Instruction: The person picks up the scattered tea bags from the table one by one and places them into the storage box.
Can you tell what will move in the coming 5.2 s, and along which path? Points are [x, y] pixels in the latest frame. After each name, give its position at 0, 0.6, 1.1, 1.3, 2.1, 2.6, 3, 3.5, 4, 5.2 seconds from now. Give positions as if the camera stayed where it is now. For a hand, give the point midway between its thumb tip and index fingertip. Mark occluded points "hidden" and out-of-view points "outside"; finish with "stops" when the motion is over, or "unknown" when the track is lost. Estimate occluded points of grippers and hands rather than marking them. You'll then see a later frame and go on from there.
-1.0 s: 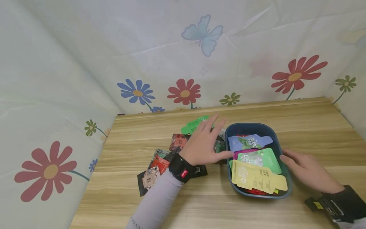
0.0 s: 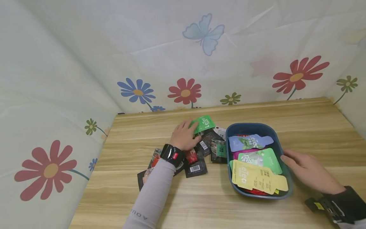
green LeTea sachet: [203, 123] [202, 124] [202, 123] [202, 123] [205, 120] [224, 113] [253, 119] [251, 142] stops
black tea bag with pale pink print: [143, 178] [143, 178] [143, 178] [143, 178] [143, 178] [143, 178] [143, 178] [143, 178] [143, 178] [154, 182]
left hand: [202, 128] [199, 130] [201, 124] [202, 125] [203, 122] [223, 116] [249, 121] [248, 134] [200, 148] [161, 179]

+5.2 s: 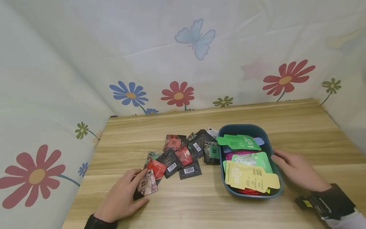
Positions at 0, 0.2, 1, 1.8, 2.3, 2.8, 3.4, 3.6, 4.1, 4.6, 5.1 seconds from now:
black tea bag with pale pink print: [146, 184] [146, 186] [158, 175] [232, 154] [247, 141] stops
bright red tea bag: [156, 169] [156, 169] [156, 169] [156, 169] [156, 169] [156, 169] [156, 169] [156, 169] [156, 170] [156, 169] [185, 155]
left hand: [153, 182] [154, 183] [165, 172] [236, 152] [253, 137] [228, 145] [181, 157] [172, 161] [162, 165] [160, 165] [188, 151]

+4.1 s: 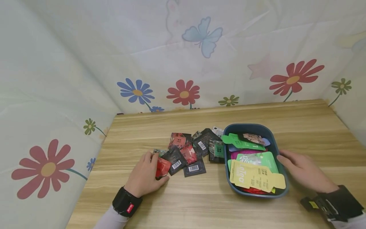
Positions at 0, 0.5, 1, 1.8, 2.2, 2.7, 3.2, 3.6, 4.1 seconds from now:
bright red tea bag: [162, 167] [162, 166] [190, 153] [251, 135] stops
black tea bag with barcode: [174, 160] [174, 160] [174, 160] [174, 160] [174, 160] [174, 160] [174, 160] [178, 160] [185, 155]
left hand: [167, 163] [165, 162] [193, 150] [256, 135] [243, 140] [198, 148] [185, 155] [183, 155] [189, 150]

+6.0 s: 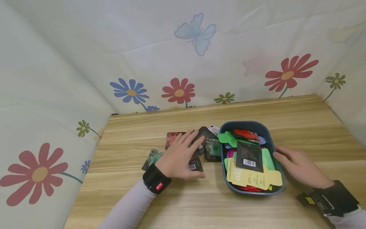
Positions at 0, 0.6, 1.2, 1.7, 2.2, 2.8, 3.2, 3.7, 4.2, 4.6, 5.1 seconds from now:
black tea bag with crimson print: [185, 154] [185, 154] [189, 155] [214, 150] [247, 159] [247, 163] stops
black tea bag with salmon-red label: [173, 138] [173, 138] [173, 138] [173, 138] [173, 138] [173, 138] [173, 138] [173, 138] [178, 140] [177, 141] [197, 139]
left hand: [206, 154] [192, 153] [193, 151] [218, 147] [248, 156] [248, 159] [216, 148] [191, 138] [182, 139] [180, 139] [198, 139]

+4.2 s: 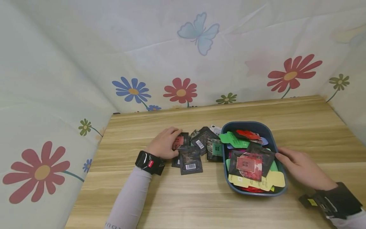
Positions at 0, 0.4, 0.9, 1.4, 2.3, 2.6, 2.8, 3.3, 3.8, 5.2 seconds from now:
black tea bag with salmon-red label: [180, 141] [179, 141] [199, 139] [236, 159] [247, 173] stops
black tea bag with barcode: [190, 161] [190, 161] [190, 161] [190, 161] [190, 161] [190, 161] [190, 161] [190, 161] [192, 164] [248, 150]
left hand: [183, 139] [181, 139] [200, 139] [238, 158] [245, 170] [224, 162] [209, 159] [196, 159] [196, 160] [250, 148]

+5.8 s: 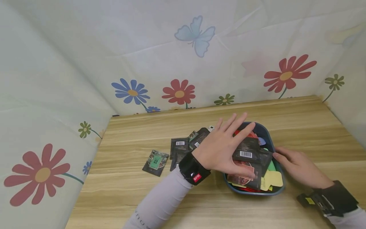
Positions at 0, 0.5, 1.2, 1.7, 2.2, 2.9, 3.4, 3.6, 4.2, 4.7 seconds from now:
black tea bag with green label: [156, 163] [156, 163] [156, 163] [160, 159] [159, 157] [187, 145] [227, 140] [241, 140] [246, 142] [246, 142]
left hand: [253, 148] [214, 147] [170, 154] [163, 156] [162, 154] [189, 144] [229, 140] [242, 139] [240, 139] [201, 146]

